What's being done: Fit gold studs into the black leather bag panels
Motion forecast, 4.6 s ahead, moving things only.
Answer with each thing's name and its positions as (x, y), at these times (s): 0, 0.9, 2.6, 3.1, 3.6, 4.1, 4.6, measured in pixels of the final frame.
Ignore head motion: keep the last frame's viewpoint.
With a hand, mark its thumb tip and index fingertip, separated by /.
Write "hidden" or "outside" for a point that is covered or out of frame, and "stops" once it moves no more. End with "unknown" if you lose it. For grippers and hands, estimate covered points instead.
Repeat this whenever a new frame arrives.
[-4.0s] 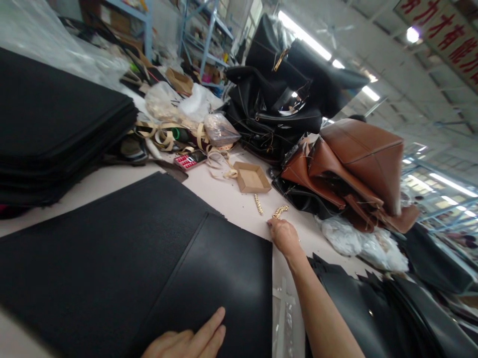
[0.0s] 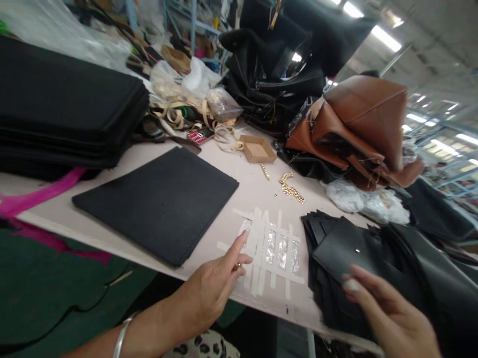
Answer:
black leather panel: (163, 202) (163, 202) (231, 222) (236, 238) stops
handful of gold studs: (238, 266) (100, 274) hidden hidden hidden hidden hidden
gold stud: (276, 195) (276, 195) (276, 195) (276, 195) (267, 211) (256, 231) (241, 250)
left hand: (236, 270)/(247, 234) (133, 250)/(144, 234) unknown

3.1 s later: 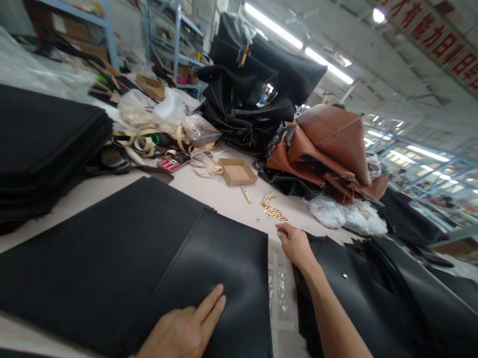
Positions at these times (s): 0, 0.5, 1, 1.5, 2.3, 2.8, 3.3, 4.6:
black leather panel: (217, 283) (217, 283) (217, 283) (217, 283) (217, 283) (230, 289) (376, 297) outside
gold stud: (258, 220) (249, 241) (236, 271) (218, 302) (218, 300) (224, 309) (354, 275) outside
right hand: (279, 234)/(272, 228) (254, 218)/(257, 218) (237, 264)/(235, 268) (222, 298)/(218, 304) (223, 258)/(227, 250) (250, 241)/(255, 237) (427, 304)/(423, 306) unknown

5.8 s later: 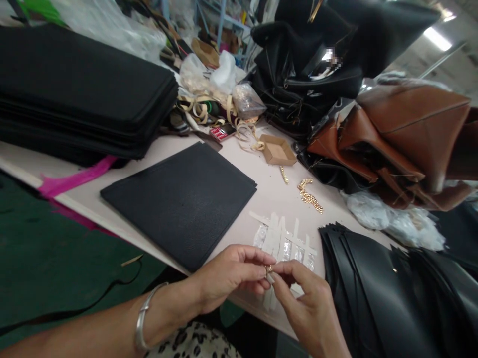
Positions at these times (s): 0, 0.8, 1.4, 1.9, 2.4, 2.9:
handful of gold studs: (269, 270) (260, 267) (259, 268) (225, 265) (183, 262) hidden
left hand: (275, 276)/(277, 270) (264, 277)/(273, 263) (262, 277)/(272, 262) (240, 291)/(259, 265) (178, 279)/(204, 246) (120, 238)/(137, 233)
right hand: (274, 277)/(268, 278) (270, 274)/(260, 275) (274, 278)/(258, 273) (246, 284)/(235, 274) (192, 267)/(184, 270) (194, 190)/(194, 190)

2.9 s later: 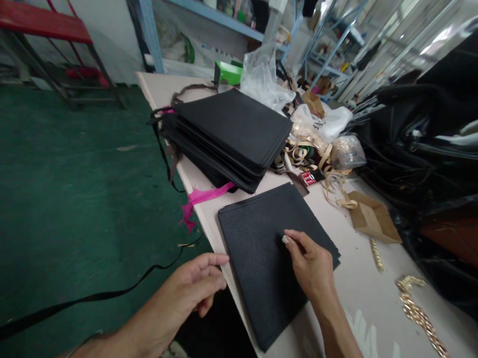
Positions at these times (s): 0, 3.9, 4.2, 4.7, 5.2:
gold stud: hidden hidden (359, 350) outside outside
left hand: (233, 273)/(233, 261) outside outside outside outside
right hand: (287, 240)/(283, 235) (409, 306)/(407, 305) (378, 352)/(366, 347) outside outside

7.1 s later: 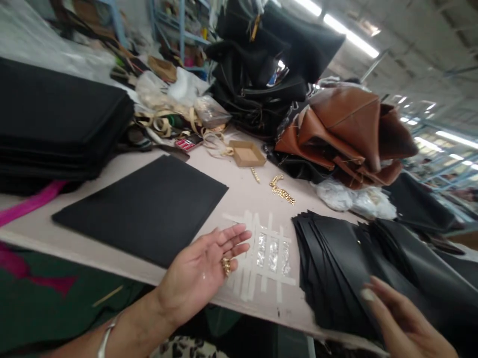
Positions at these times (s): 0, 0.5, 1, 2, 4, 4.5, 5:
black leather panel: (149, 207) (149, 207) (149, 207) (150, 214) (241, 241) (234, 244) (234, 244)
handful of gold studs: (226, 265) (198, 253) (101, 261) hidden hidden hidden hidden
left hand: (225, 228)/(245, 227) (193, 226)/(215, 221) (116, 223)/(142, 220) (120, 219)/(112, 238) (200, 274)/(241, 242) unknown
right hand: (369, 298)/(372, 285) (204, 263)/(212, 262) unknown

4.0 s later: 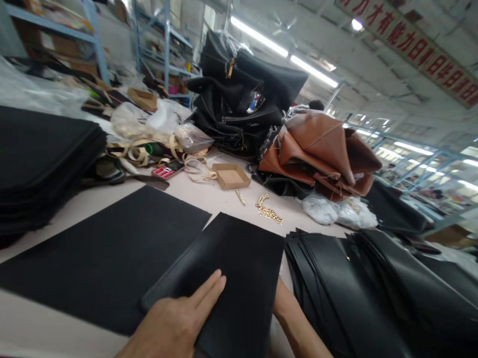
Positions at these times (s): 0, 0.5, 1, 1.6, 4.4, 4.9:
handful of gold studs: hidden hidden hidden hidden (196, 334) (177, 331)
gold stud: hidden hidden hidden (236, 282) (336, 264) (336, 264)

